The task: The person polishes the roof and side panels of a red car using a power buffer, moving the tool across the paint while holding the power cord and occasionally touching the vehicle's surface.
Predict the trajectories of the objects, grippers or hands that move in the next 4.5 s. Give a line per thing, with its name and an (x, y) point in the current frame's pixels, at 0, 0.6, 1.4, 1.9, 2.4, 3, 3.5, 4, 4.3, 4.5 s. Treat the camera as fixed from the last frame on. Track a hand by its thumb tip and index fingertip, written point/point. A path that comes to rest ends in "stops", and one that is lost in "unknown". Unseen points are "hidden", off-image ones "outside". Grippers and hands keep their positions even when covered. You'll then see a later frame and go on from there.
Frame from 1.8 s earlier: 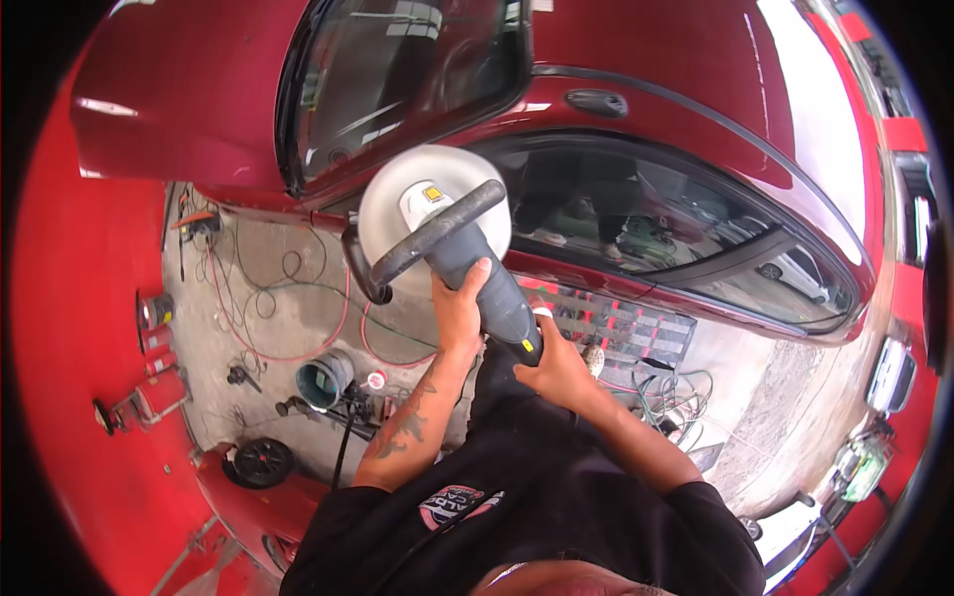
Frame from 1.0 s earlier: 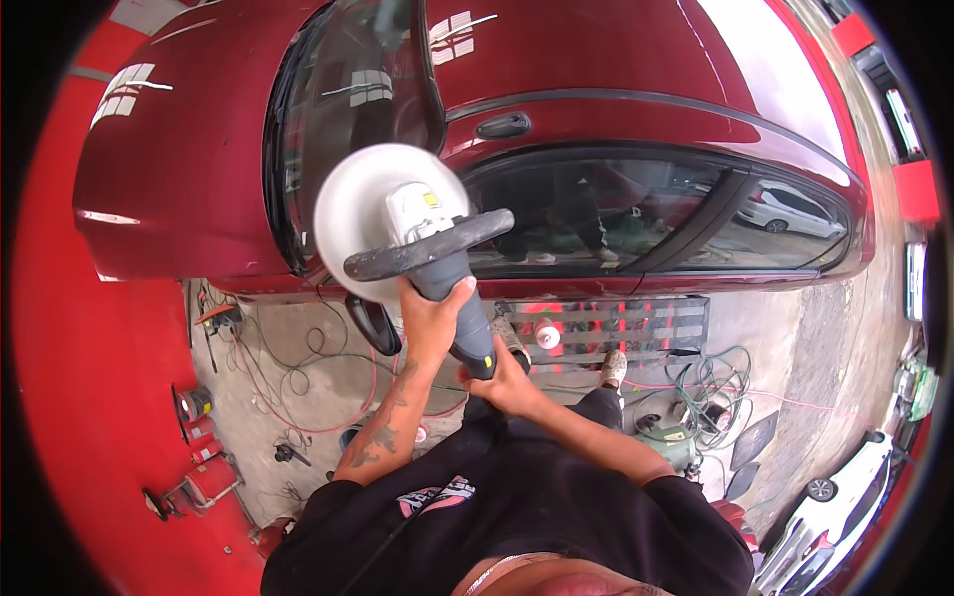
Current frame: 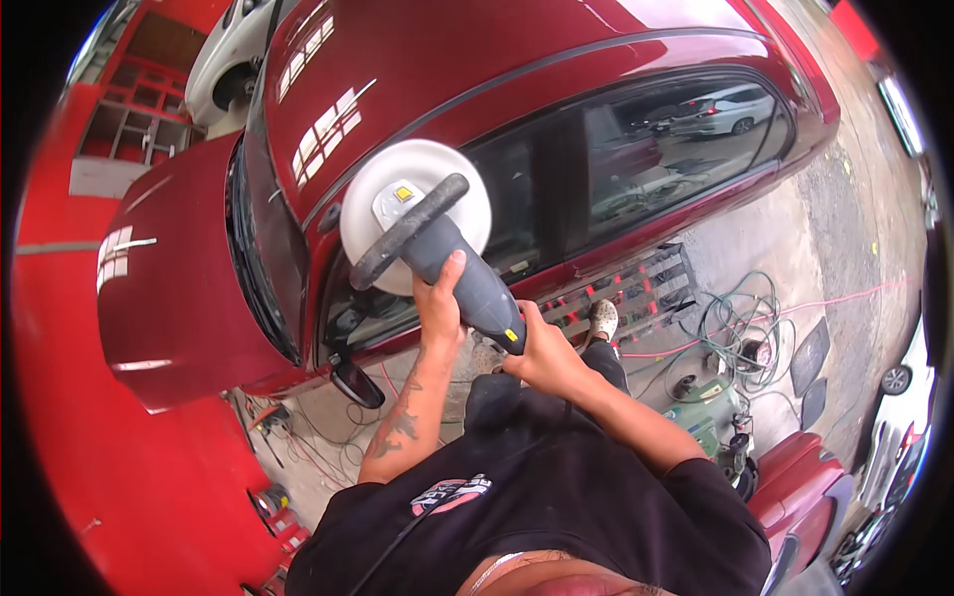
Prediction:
gray power buffer with white pad: (432, 247) (625, 120) (468, 204) (644, 108) (766, 81) (804, 132) (782, 121) (752, 106) (731, 109) (731, 100)
black buffer power cord: (420, 521) (598, 465) (547, 451) (639, 344) (795, 231) (796, 248) (800, 274) (806, 325) (800, 365) (801, 352)
left hand: (453, 254)/(444, 241) (658, 129)/(640, 132) (461, 189)/(469, 193) (648, 105)/(630, 111) (773, 88)/(758, 88) (813, 149)/(797, 140) (803, 142)/(786, 133) (779, 126)/(746, 112) (760, 133)/(720, 117) (758, 127)/(721, 110)
right hand: (508, 359)/(517, 307) (649, 251)/(673, 203) (547, 293)/(548, 225) (679, 210)/(683, 169) (782, 147)/(777, 138) (800, 170)/(797, 171) (797, 202)/(789, 180) (790, 215)/(770, 166) (782, 222)/(758, 177) (778, 213)/(756, 170)

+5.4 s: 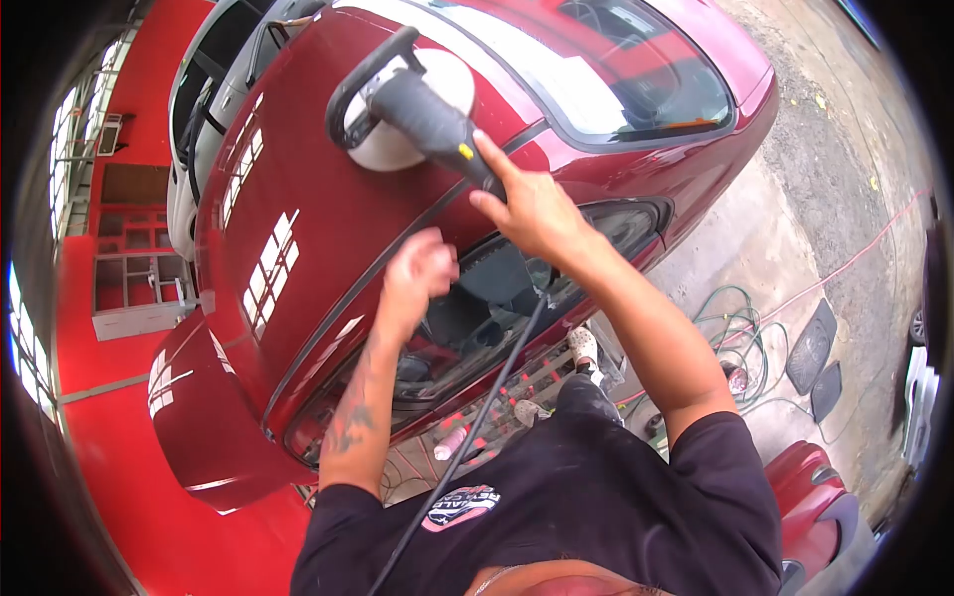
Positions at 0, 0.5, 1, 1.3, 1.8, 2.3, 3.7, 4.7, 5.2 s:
gray power buffer with white pad: (411, 110) hidden hidden hidden (417, 60) (406, 38) (485, 95) (329, 53) (377, 36)
black buffer power cord: (477, 423) (410, 301) (450, 298) (472, 297) (477, 288) (476, 280) (553, 397) (407, 285) (471, 303)
left hand: (440, 255)/(439, 243) (483, 486)/(482, 490) unknown
right hand: (477, 199)/(483, 133) (432, 101)/(442, 54) unknown

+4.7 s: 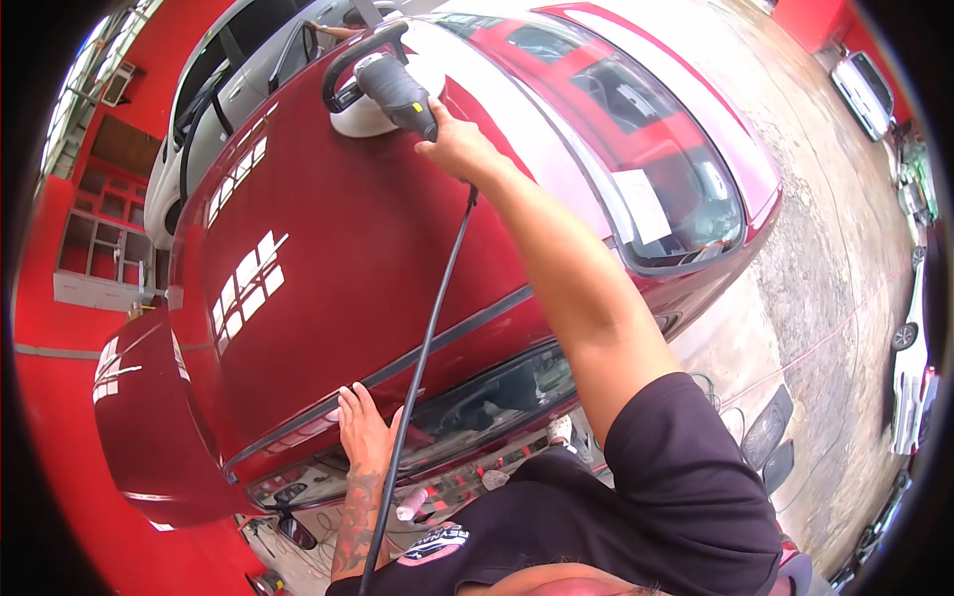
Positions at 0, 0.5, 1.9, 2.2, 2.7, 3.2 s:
gray power buffer with white pad: (385, 83) (448, 83) (554, 150) (517, 167) (411, 109) (358, 277)
black buffer power cord: (419, 372) (488, 404) (556, 490) (556, 502) (480, 442) (502, 540)
right hand: (422, 150)/(438, 98) (490, 160)/(513, 108) (605, 265)/(627, 205) (587, 283)/(606, 214) (468, 184)/(481, 123) (459, 370)/(449, 291)

